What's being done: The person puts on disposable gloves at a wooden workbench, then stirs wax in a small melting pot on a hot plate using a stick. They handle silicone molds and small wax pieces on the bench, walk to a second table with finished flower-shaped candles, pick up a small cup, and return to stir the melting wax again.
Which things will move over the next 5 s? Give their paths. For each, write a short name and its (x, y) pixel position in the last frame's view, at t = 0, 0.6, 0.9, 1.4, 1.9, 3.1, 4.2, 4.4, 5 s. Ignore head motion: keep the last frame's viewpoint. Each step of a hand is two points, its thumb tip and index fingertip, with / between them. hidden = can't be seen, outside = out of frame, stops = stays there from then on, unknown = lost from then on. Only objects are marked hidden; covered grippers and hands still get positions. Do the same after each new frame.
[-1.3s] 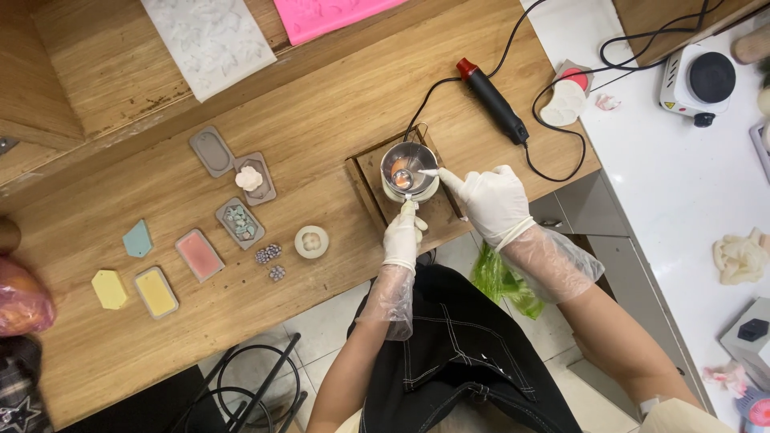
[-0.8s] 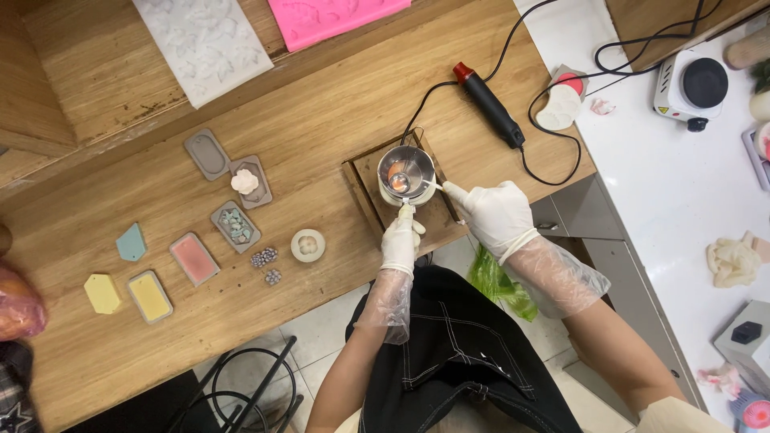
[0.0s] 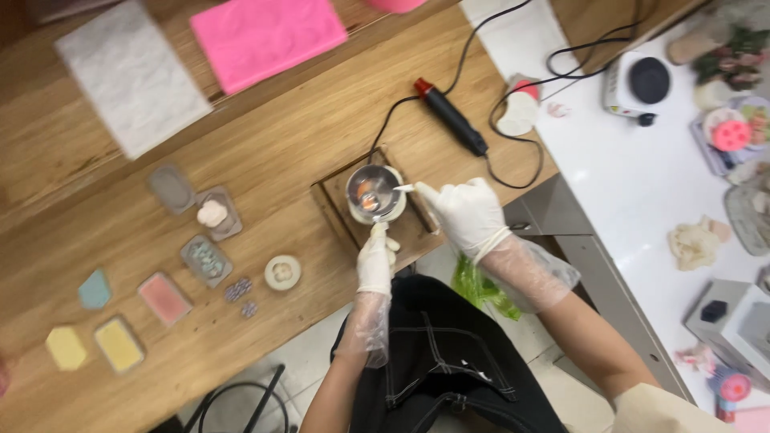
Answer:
small white spatula with yellow handle: (409, 188) (414, 189) (406, 191) (393, 194) (404, 192) (384, 202) (390, 176) (388, 174) (389, 199)
right hand: (433, 205)/(421, 187) (431, 195)/(432, 197) (412, 198)/(412, 198) (413, 206)/(399, 192) (417, 207)/(411, 190) (403, 207)/(395, 193) (405, 184)/(401, 174) (404, 184)/(398, 171) (407, 214)/(396, 196)

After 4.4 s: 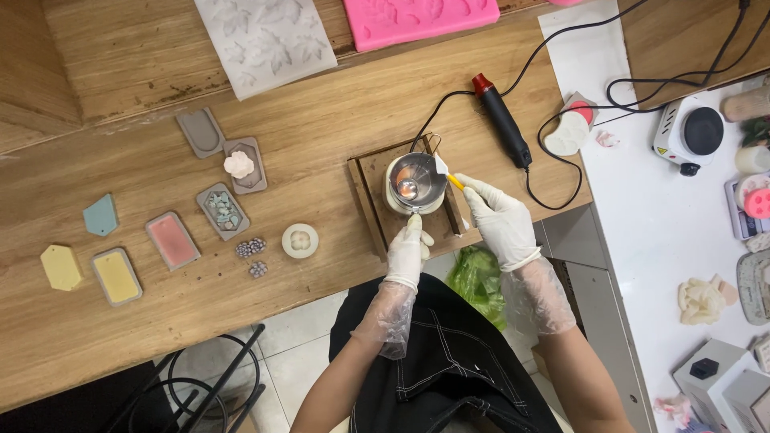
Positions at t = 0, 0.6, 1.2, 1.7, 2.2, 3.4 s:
small white spatula with yellow handle: (451, 179) (443, 203) (457, 208) (464, 219) (476, 222) (473, 233)
right hand: (466, 193)/(461, 179) (457, 223)/(451, 203) (466, 223)/(470, 212) (474, 238)/(476, 219) (488, 237)/(488, 226) (483, 242)/(477, 247)

